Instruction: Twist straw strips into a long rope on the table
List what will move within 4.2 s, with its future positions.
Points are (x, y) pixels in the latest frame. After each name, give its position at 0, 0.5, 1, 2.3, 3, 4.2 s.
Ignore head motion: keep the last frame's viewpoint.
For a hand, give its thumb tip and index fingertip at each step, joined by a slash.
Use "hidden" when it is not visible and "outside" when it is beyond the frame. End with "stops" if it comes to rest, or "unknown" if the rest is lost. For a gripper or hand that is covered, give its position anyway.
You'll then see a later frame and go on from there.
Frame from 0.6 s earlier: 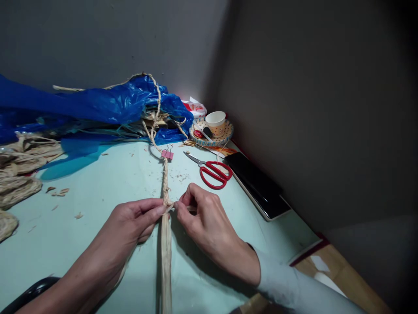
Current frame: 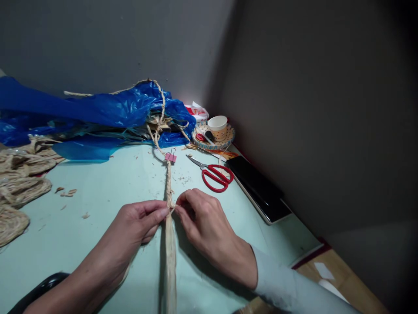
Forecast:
left hand: (176, 208)/(175, 213) (179, 210)/(177, 212) (180, 211)/(181, 216) (174, 212)/(168, 203) (162, 213)/(166, 220) (169, 234)/(177, 223)
right hand: (178, 208)/(179, 212) (177, 209)/(180, 211) (179, 221)/(172, 218) (163, 212)/(167, 222) (166, 212)/(167, 229) (174, 213)/(172, 230)

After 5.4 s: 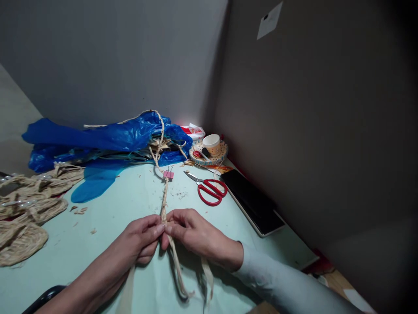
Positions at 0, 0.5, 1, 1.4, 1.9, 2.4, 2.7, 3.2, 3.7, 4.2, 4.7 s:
left hand: (173, 221)/(168, 237) (173, 230)/(164, 239) (168, 227)/(164, 239) (168, 232)/(162, 233) (168, 230)/(165, 236) (168, 232)/(160, 251) (168, 246)/(166, 258) (158, 234)/(164, 234) (170, 233)/(160, 257) (169, 233)/(172, 241) (166, 239)/(168, 232)
right hand: (164, 228)/(165, 241) (173, 229)/(177, 237) (163, 262)/(159, 253) (164, 225)/(165, 235) (166, 230)/(168, 248) (169, 234)/(171, 245) (168, 232)/(168, 248) (159, 233)/(161, 244) (171, 237)/(176, 252) (157, 271)/(159, 266) (153, 238)/(161, 250)

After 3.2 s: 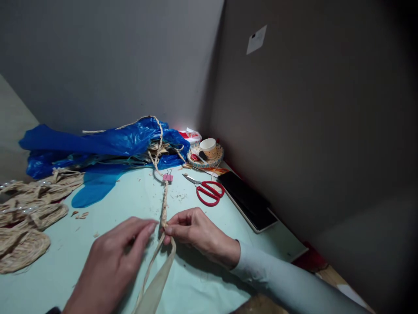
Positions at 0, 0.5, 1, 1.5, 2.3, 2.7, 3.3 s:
left hand: (163, 233)/(167, 233) (173, 233)/(165, 255) (172, 232)/(175, 239) (170, 236)/(171, 231) (165, 247)/(164, 257) (163, 268)/(173, 250) (170, 236)/(167, 255)
right hand: (163, 232)/(165, 242) (174, 236)/(179, 250) (163, 268)/(163, 263) (158, 236)/(165, 247) (169, 235)/(169, 246) (160, 238)/(165, 243) (171, 238)/(174, 248)

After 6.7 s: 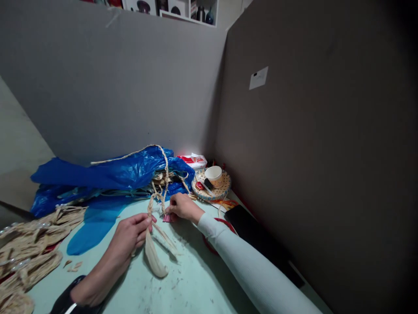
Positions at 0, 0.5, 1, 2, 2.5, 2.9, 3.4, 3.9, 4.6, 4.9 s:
braided straw rope: (160, 196) (164, 193) (166, 190) (176, 185) (177, 188) (176, 187) (177, 188) stops
pink binder clip: (168, 218) (168, 218) (168, 218) (168, 218) (167, 215) (167, 208) (175, 210) (170, 215) stops
left hand: (160, 215)/(155, 220) (162, 228)/(153, 239) (160, 229)/(153, 241) (163, 221)/(157, 233) (165, 215)/(158, 228) (163, 219)/(159, 228) (165, 217)/(165, 227) (168, 219)/(171, 218) (170, 221)/(170, 227) (169, 222)/(163, 230)
right hand: (166, 213)/(173, 211) (164, 186)/(169, 187) (168, 180)/(171, 175) (182, 157)/(176, 152) (169, 211)/(172, 214) (171, 203)/(174, 207) (175, 213)/(177, 209) (172, 211)/(171, 210) (172, 212)/(170, 214) (171, 211)/(170, 215)

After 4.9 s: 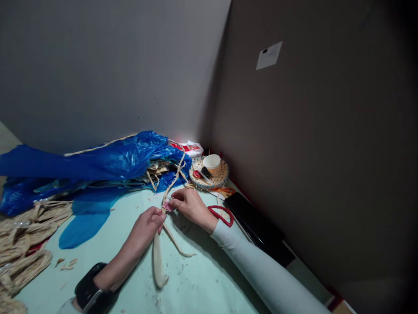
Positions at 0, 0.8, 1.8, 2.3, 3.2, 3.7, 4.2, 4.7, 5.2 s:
left hand: (169, 213)/(163, 221) (173, 216)/(162, 228) (172, 223)/(168, 228) (164, 227)/(166, 229) (173, 219)/(170, 225) (181, 227)/(173, 232) (175, 226)/(168, 236) (173, 227)/(170, 232) (174, 229)/(172, 239)
right hand: (171, 202)/(169, 205) (172, 201)/(169, 206) (168, 222)/(171, 232) (171, 223)/(169, 230) (174, 224)/(171, 230) (176, 226)/(174, 234) (182, 228)/(181, 233) (170, 244)/(172, 243) (173, 225)/(172, 235)

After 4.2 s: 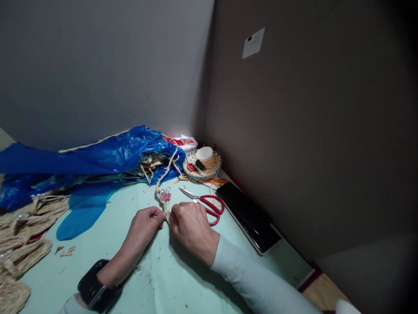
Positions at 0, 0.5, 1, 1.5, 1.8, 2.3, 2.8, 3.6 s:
left hand: (167, 214)/(161, 223) (165, 215)/(163, 220) (166, 216)/(165, 225) (162, 218)/(165, 227) (163, 232)/(170, 228) (170, 211)/(167, 215) (170, 213)/(164, 227) (168, 214)/(170, 220)
right hand: (174, 216)/(173, 220) (163, 230)/(165, 230) (166, 213)/(165, 222) (169, 217)/(164, 227) (165, 216)/(165, 226) (165, 213)/(166, 221) (177, 213)/(175, 221) (174, 211)/(170, 212)

